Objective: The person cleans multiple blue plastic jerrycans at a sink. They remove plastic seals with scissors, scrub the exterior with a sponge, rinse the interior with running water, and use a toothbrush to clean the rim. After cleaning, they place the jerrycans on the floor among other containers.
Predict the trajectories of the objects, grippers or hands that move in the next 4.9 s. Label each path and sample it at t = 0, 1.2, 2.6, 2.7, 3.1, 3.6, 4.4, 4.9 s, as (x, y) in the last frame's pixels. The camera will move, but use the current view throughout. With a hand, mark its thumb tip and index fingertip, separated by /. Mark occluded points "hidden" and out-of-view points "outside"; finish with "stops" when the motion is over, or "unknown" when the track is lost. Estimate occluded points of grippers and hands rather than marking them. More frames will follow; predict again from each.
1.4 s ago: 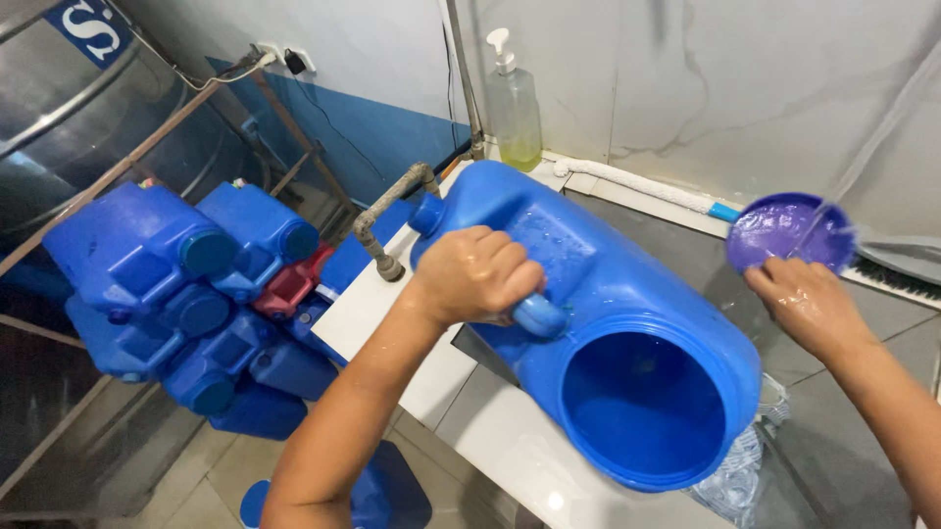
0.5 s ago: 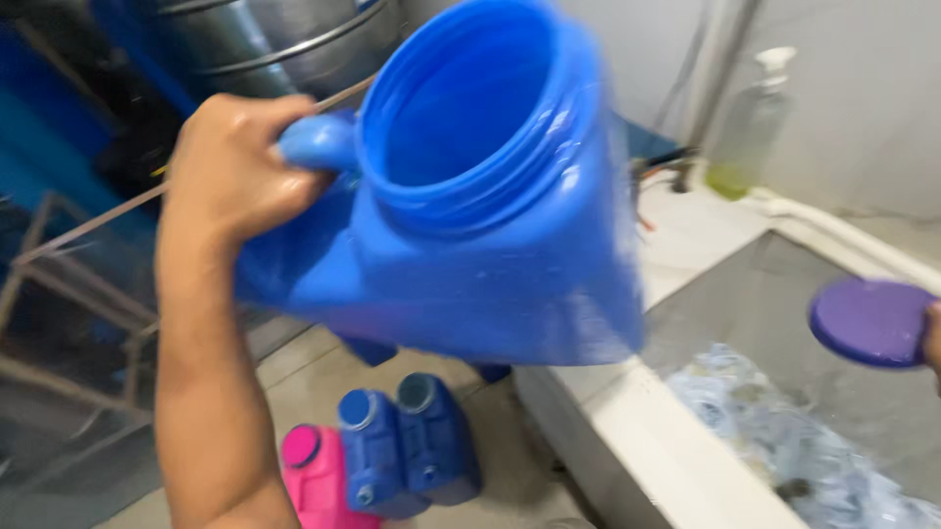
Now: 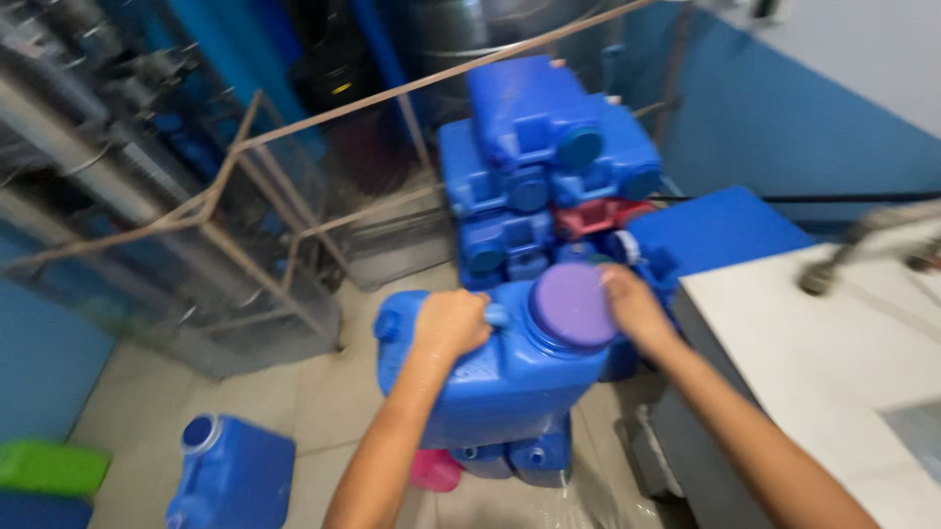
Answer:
light blue plastic jerrycan: (493, 367) (543, 294) (542, 287) (542, 287) (542, 287) hidden hidden hidden
purple round lid: (575, 304) (514, 276) (540, 281) (540, 281) (540, 281) hidden hidden hidden
dark blue plastic jerrycan: (541, 456) (541, 456) (541, 456) (547, 447) (533, 400) (599, 169) outside outside
dark teal-blue round lid: hidden hidden (545, 419) (546, 412) (530, 327) (583, 20) outside outside
large clear plastic seal: hidden hidden (545, 419) (546, 412) (530, 327) (596, 34) outside outside
small blue spout cap: hidden hidden (542, 521) (545, 515) (473, 444) (597, 456) (936, 489) outside
small clear plastic seal: hidden hidden (542, 521) (545, 515) (473, 444) (598, 457) (940, 491) outside
left hand: (485, 322)/(482, 313) (536, 324)/(519, 326) (542, 445)/(536, 452) (564, 450)/(556, 452) (523, 380)/(515, 376) (507, 199)/(504, 183) outside outside
right hand: (604, 265)/(595, 260) (743, 326)/(752, 335) unknown

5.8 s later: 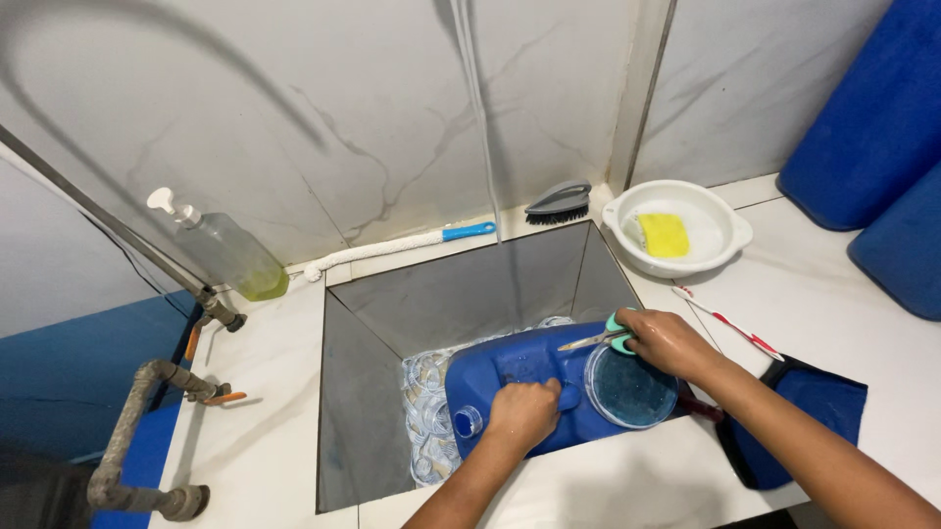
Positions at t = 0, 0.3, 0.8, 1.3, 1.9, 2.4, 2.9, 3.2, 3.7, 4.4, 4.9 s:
dark blue plastic jerrycan: (544, 385) (542, 389) (476, 378) (468, 373) (491, 351) (490, 359) (494, 364) (496, 364) (501, 362) (499, 360) (492, 363)
dark teal-blue round lid: (632, 385) (623, 382) (447, 302) (407, 291) (415, 277) (408, 278) (420, 276) (427, 273) (434, 272) (434, 272) (415, 285)
large clear plastic seal: (629, 385) (621, 382) (453, 300) (514, 302) hidden hidden hidden hidden hidden hidden hidden
scissors with mint green handles: (606, 338) (602, 305) (551, 236) (516, 255) (514, 254) (574, 329) (546, 318) (528, 343) (538, 306) (535, 331) (566, 309)
small blue spout cap: (466, 423) (455, 429) hidden hidden hidden (529, 324) (540, 346) (545, 350) (552, 359) (554, 356) (541, 346)
small clear plastic seal: (469, 420) (458, 427) hidden hidden hidden (525, 325) (536, 347) (541, 351) (548, 358) (549, 358) (550, 335)
left hand: (550, 405)/(546, 398) (539, 409)/(533, 404) (433, 369)/(418, 362) (422, 352)/(411, 359) (492, 249)/(478, 254) (465, 278)/(469, 286) (480, 289)/(483, 295) (489, 289)/(491, 294) (495, 294)/(498, 299) (497, 293)/(499, 297) (479, 296)/(482, 298)
right hand: (627, 340)/(625, 324) (617, 320)/(619, 306) (547, 251)/(551, 246) (515, 263)/(526, 258) (513, 274)/(531, 270) (582, 316)/(590, 360) (552, 330)/(545, 310) (549, 344)/(539, 327) (550, 313)/(542, 293) (551, 340)/(544, 325) (565, 324)/(565, 317)

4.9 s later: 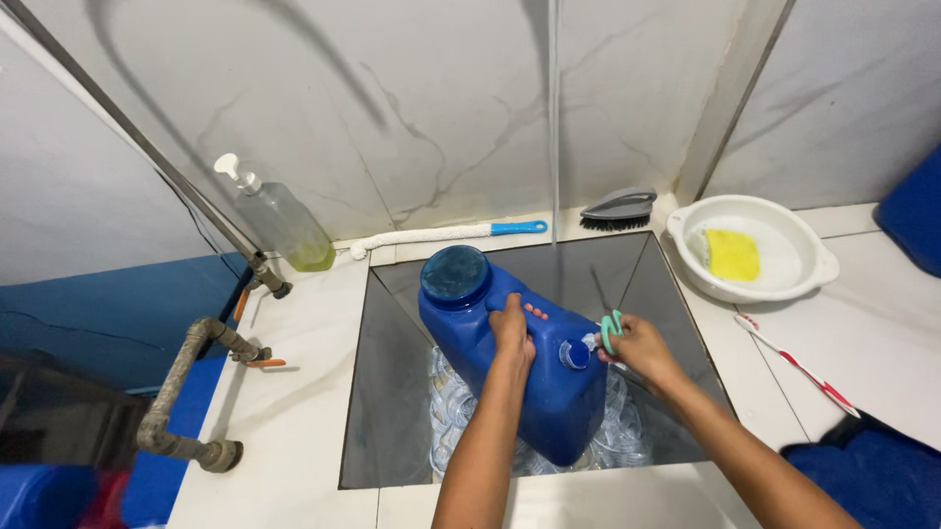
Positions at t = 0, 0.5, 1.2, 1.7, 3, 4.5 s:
dark teal-blue round lid: (454, 273) (444, 277) (440, 301) (427, 307) (478, 273) (414, 301)
scissors with mint green handles: (607, 319) (588, 316) (611, 308) (567, 321) (751, 376) hidden
small blue spout cap: (576, 354) (570, 346) (591, 310) hidden (627, 298) (539, 285)
small clear plastic seal: (587, 344) (560, 347) (589, 313) hidden hidden hidden
left hand: (518, 293)/(520, 296) (509, 290)/(511, 296) (508, 283)/(508, 286) (491, 284)/(496, 287) (556, 262)/(545, 270) (473, 275)/(473, 275)
right hand: (604, 335)/(605, 327) (585, 337)/(588, 323) (604, 321)/(614, 307) (580, 328)/(581, 315) (764, 395)/(772, 400) (557, 307)/(537, 298)

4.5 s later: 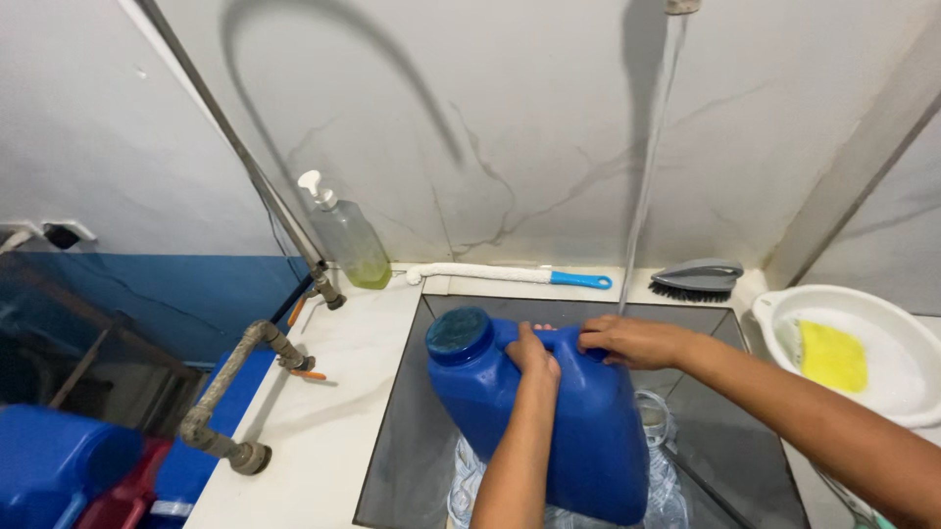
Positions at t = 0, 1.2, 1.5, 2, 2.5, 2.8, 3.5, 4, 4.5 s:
dark blue plastic jerrycan: (544, 419) (543, 413) (543, 411) (535, 416) (536, 416) (536, 416) (533, 417) (529, 415) (565, 420)
dark teal-blue round lid: (459, 332) (469, 324) (471, 323) (457, 335) (461, 336) (462, 335) (463, 335) (458, 329) (619, 361)
yellow sponge: (832, 356) (832, 356) (832, 356) (832, 356) (832, 356) (832, 356) (832, 356) (832, 356) (715, 310)
small blue spout cap: (591, 341) (594, 292) (590, 287) (609, 349) (615, 366) (616, 371) (614, 376) (578, 416) hidden
left hand: (522, 316)/(522, 316) (546, 316)/(537, 318) (546, 315)/(538, 314) (530, 322)/(528, 323) (537, 331)/(532, 327) (541, 331)/(539, 331) (541, 338)/(538, 336) (524, 355)/(528, 359) (570, 416)/(549, 388)
right hand: (607, 368)/(587, 354) (587, 304)/(582, 292) (574, 291)/(574, 293) (610, 374)/(591, 342) (623, 339)/(627, 358) (609, 363)/(613, 359) (622, 353)/(631, 381) (716, 306)/(723, 316) (703, 321)/(705, 291)

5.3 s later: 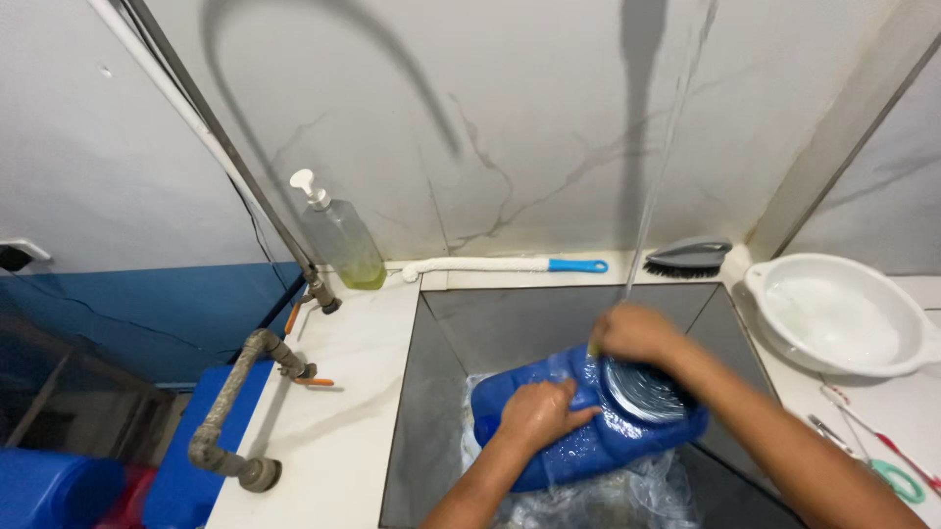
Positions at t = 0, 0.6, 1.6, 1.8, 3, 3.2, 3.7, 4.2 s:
dark blue plastic jerrycan: (581, 419) (535, 404) (513, 424) (531, 419) (544, 412) (547, 404) (519, 430) (535, 418)
dark teal-blue round lid: (647, 386) (491, 313) (448, 347) (498, 348) (483, 484) (436, 465) (463, 487) (492, 468)
yellow sponge: (595, 348) (525, 412) (578, 442) (545, 318) (533, 314) (552, 321) (556, 323) (534, 350)
small blue spout cap: hidden hidden hidden hidden hidden (549, 337) (483, 319) (511, 306)
left hand: (592, 415)/(560, 402) (492, 359)/(474, 375) (440, 390)/(447, 422) (469, 390)/(462, 414) (511, 394)/(483, 344) (524, 411)/(511, 351) (484, 383)/(453, 344) (515, 358)/(488, 327)
right hand: (610, 328)/(616, 327) (533, 440)/(515, 410) (553, 444)/(568, 424) (554, 354)/(552, 330) (525, 293)/(530, 303) (543, 307)/(542, 308) (537, 356)/(548, 328) (536, 395)/(524, 364)

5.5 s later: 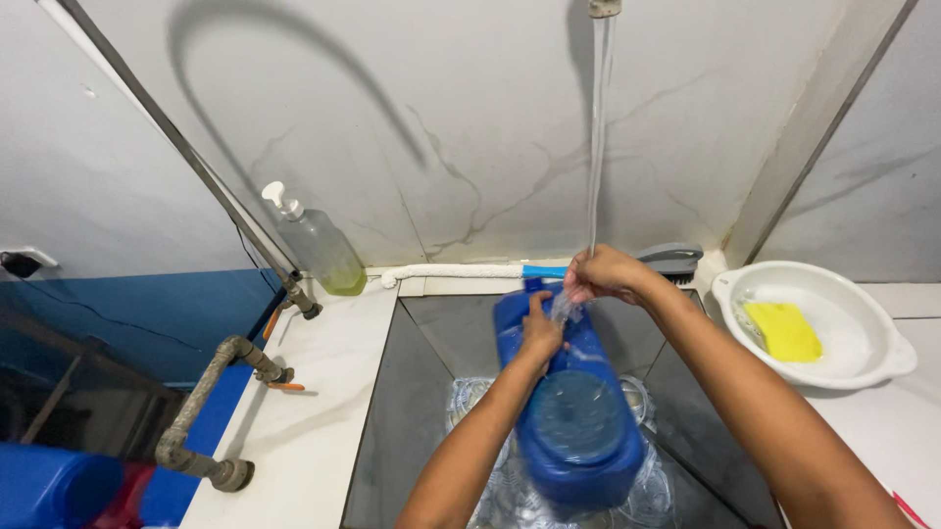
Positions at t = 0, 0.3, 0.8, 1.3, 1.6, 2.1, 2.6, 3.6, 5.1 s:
dark blue plastic jerrycan: (566, 389) (558, 390) (521, 416) (562, 393) (590, 386) (591, 391) (584, 398) (596, 421) (537, 395)
dark teal-blue round lid: (576, 414) (607, 328) (515, 321) (615, 319) (652, 330) (662, 360) (633, 366) (576, 293) (852, 488)
small blue spout cap: (532, 284) (459, 336) (463, 342) (467, 349) (478, 353) (496, 361) (485, 345) (499, 399) hidden
left hand: (564, 319)/(549, 290) (535, 318)/(512, 322) (492, 383)/(472, 366) (558, 338)/(544, 312) (598, 347)/(583, 325) (587, 369)/(575, 351) (567, 370)/(558, 351) (593, 423)/(581, 400) (544, 359)/(520, 356)
right hand: (572, 262)/(564, 281) (572, 274)/(566, 281) (579, 267)/(572, 278) (572, 269)/(566, 286) (577, 245)/(578, 254) (611, 319)/(618, 308) (656, 401)/(613, 340) (621, 255)/(612, 267) (573, 274)/(562, 281)

